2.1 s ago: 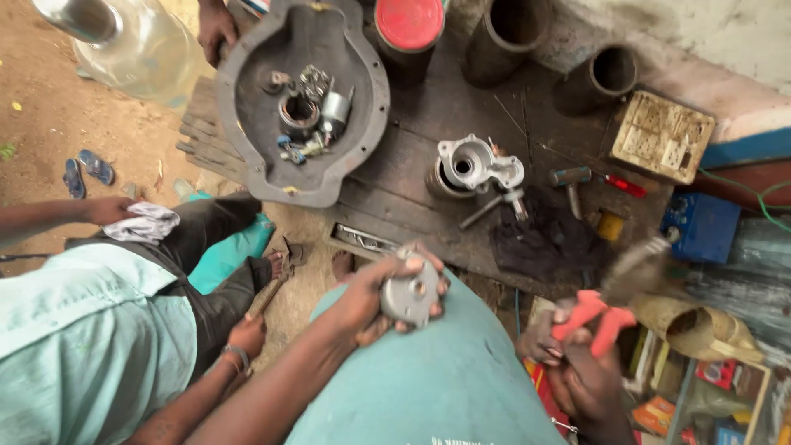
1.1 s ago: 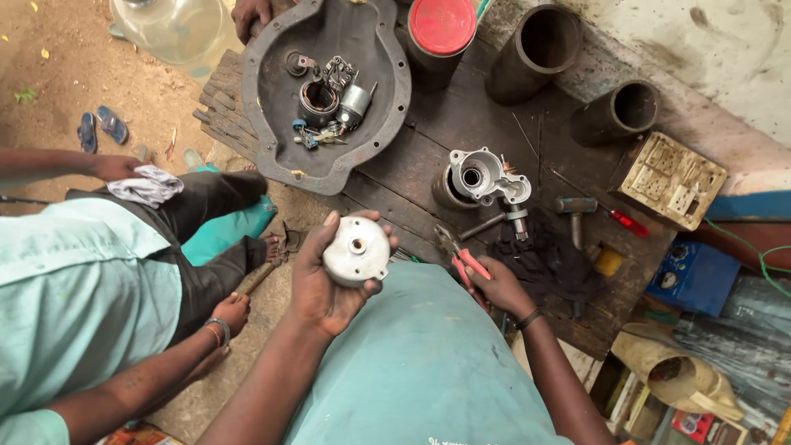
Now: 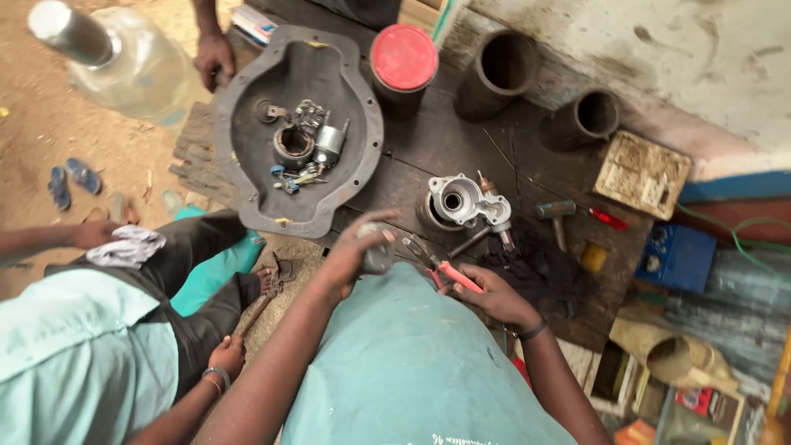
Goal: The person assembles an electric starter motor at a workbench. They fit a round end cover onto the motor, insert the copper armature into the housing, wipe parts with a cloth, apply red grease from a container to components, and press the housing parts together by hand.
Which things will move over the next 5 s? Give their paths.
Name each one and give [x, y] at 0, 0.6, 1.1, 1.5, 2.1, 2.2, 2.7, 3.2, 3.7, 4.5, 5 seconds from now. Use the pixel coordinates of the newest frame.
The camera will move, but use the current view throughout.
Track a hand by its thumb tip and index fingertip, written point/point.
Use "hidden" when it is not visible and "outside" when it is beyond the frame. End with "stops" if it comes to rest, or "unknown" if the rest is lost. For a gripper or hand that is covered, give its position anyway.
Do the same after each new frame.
round silver end cover: [374, 248] [372, 225] [378, 226] [382, 211] [390, 203] stops
red-handled pliers: [439, 268] [437, 292] [428, 252] stops
dark cloth rag: [541, 266] [541, 266] [541, 266] [540, 272] [554, 299] [542, 289] [493, 294] [505, 285] [629, 281] [583, 308] [610, 313]
copper-wound armature: [497, 216] [497, 216] [497, 216] [497, 216] [497, 216] [497, 216] [497, 212] [560, 219] [652, 300] [726, 312] [737, 329]
left hand: [392, 244]/[399, 222] [389, 226]/[383, 214] [382, 217]/[379, 212] [377, 205]/[372, 204] [439, 263]/[443, 261] [479, 282]/[492, 278] [464, 285]/[480, 287] [462, 273]/[472, 264] [575, 298]/[599, 257] [558, 278]/[569, 279] [597, 277]/[578, 298]
right hand: [453, 289]/[441, 276] [431, 311]/[437, 309] [428, 280]/[433, 249] [508, 268]/[536, 251] [558, 297]/[556, 299] [533, 305]/[534, 304] [486, 207]/[500, 190] [559, 211]/[576, 208] [677, 292]/[695, 300] [766, 311]/outside [765, 335]/outside

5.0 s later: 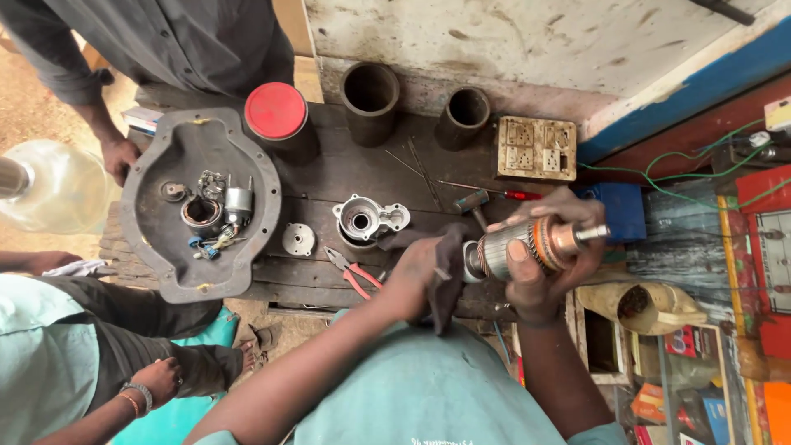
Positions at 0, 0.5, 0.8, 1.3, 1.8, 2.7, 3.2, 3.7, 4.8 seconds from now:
dark cloth rag: [439, 269] [439, 280] [446, 281] [474, 274] [430, 277] [439, 289] [477, 294] [447, 262] [401, 258]
copper-wound armature: [522, 247] [532, 239] [533, 262] [553, 252] [573, 241] [542, 270] [588, 288] hidden [427, 250]
left hand: [451, 245]/[452, 270] [433, 259]/[452, 249] [460, 283]/[470, 289] [482, 273]/[491, 262] [439, 268]/[456, 266] [446, 286]/[463, 286] [487, 282]/[502, 279] [455, 264]/[442, 268] [205, 275]/[188, 269]
right hand: [517, 242]/[546, 210] [544, 227]/[568, 207] [537, 255]/[548, 227] [553, 250]/[556, 230] [596, 235]/[595, 206] [568, 269]/[580, 246] [607, 273]/[629, 267] unknown

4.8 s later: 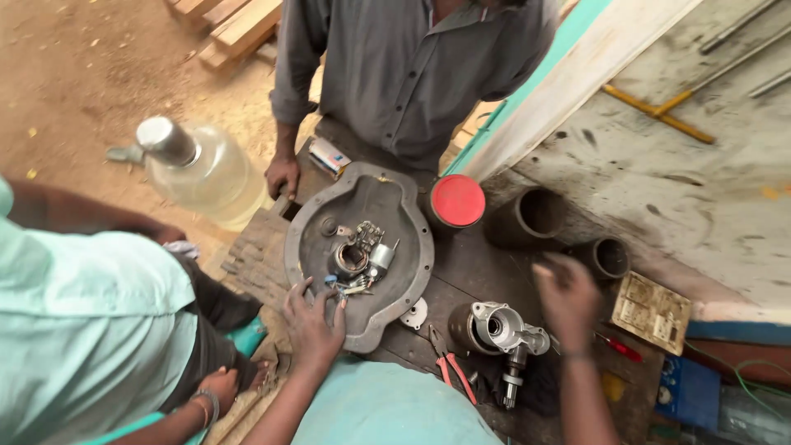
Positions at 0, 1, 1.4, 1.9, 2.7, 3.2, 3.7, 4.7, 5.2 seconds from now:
round red lid: [457, 199] [453, 189] [452, 189] [454, 189] [558, 300] [537, 304] stops
small blue and cream fork lever: [351, 288] [351, 288] [351, 288] [351, 288] [351, 288] [368, 270] [370, 268] [484, 235] [472, 217]
left hand: [345, 301]/[332, 288] [340, 295]/[333, 287] [341, 296]/[334, 288] [340, 296]/[334, 289] [355, 295]/[340, 269] [365, 282]/[361, 272] [376, 279]/[367, 274] [421, 284]/[422, 287] [408, 288]/[409, 290]
right hand: [539, 270]/[551, 257] [450, 218]/[455, 165] [449, 218]/[451, 162] [449, 217]/[448, 165] [550, 306]/[578, 304] [553, 329]/[569, 325] [600, 350]/[611, 351] [499, 239]/[498, 228] [484, 217]/[483, 210]

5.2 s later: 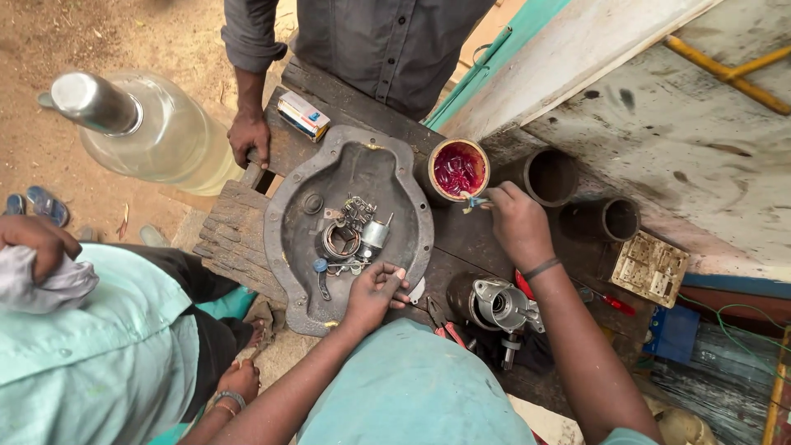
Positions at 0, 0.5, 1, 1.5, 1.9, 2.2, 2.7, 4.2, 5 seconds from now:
copper-wound armature: [513, 340] [513, 340] [513, 340] [513, 340] [513, 340] [513, 340] [513, 340] [431, 373] [381, 373]
small blue and cream fork lever: [473, 201] [485, 193] [458, 176] [455, 171] [468, 161] [509, 176] [647, 379] [541, 312] [492, 282]
left hand: [401, 275]/[401, 275] [398, 273]/[399, 274] [399, 272]/[400, 273] [398, 272]/[399, 273] [397, 271]/[399, 270] [393, 270]/[393, 269] [482, 335]/[477, 329] [458, 392]/[450, 362] [410, 393]/[395, 362]
right hand: [488, 202]/[487, 195] [502, 190]/[499, 183] [464, 178]/[466, 171] [463, 175]/[464, 169] [478, 163]/[480, 157] [536, 188]/[534, 180] [663, 404]/[656, 387] [564, 332]/[568, 335] [522, 278]/[516, 281]

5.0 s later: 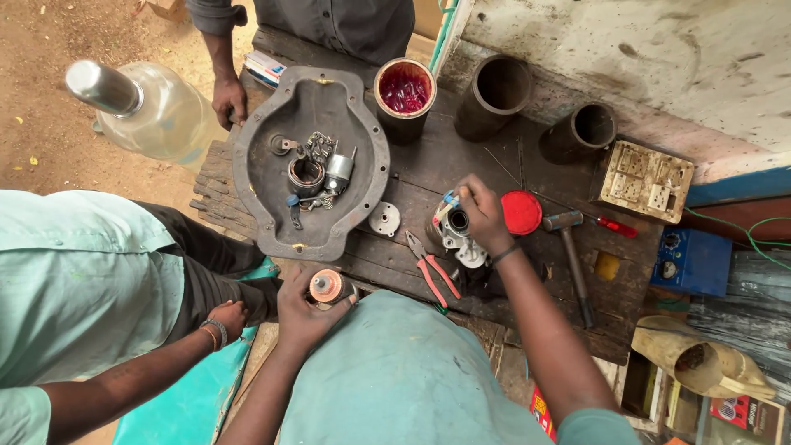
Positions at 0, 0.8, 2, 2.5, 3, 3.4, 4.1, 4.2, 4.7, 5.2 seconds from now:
copper-wound armature: [329, 287] [334, 263] [434, 190] [419, 195] [480, 187] [500, 191] [495, 199] [492, 201] [489, 206] [489, 208]
small blue and cream fork lever: [446, 204] [521, 198] [509, 196] [511, 204] [520, 234] [528, 230] [516, 226] [515, 225] [507, 222] [503, 224]
silver aluminium motor housing: [462, 235] [473, 216] [475, 218] [492, 228] stops
left hand: [352, 298]/[334, 271] [355, 279]/[342, 249] [448, 210]/[438, 182] [436, 215]/[424, 187] [494, 212]/[481, 182] [512, 217]/[501, 189] [506, 225]/[500, 186] [502, 227]/[497, 190] [495, 228]/[496, 193] [495, 231]/[495, 196]
right hand: [462, 187]/[460, 193] [549, 207]/[536, 206] [526, 208]/[512, 210] [532, 214]/[523, 215] [537, 250]/[543, 243] [539, 244]/[546, 236] [509, 229]/[525, 205] [507, 229]/[519, 206] [505, 229]/[509, 214] [503, 230]/[506, 216]

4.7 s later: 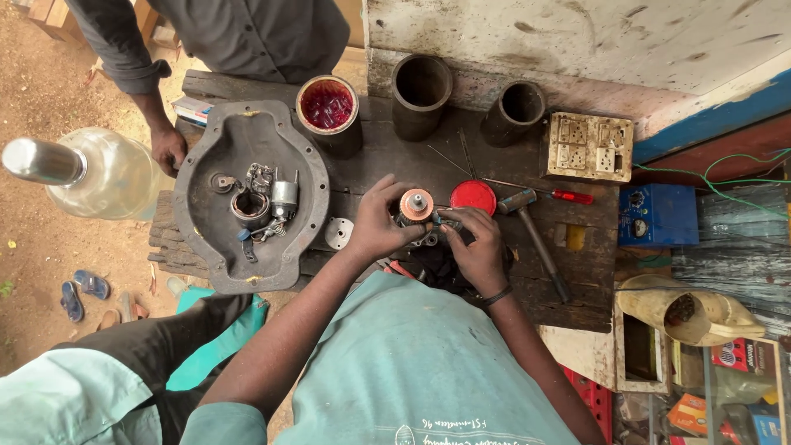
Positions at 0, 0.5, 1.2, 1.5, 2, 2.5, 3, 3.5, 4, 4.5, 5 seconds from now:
right hand: [442, 226]/[441, 211] [441, 227]/[441, 213] [441, 228]/[440, 215] [440, 227]/[440, 213] [447, 217]/[446, 214] [443, 222]/[443, 218] [440, 220]/[447, 208] [437, 220]/[454, 208] [440, 211]/[439, 208] stops

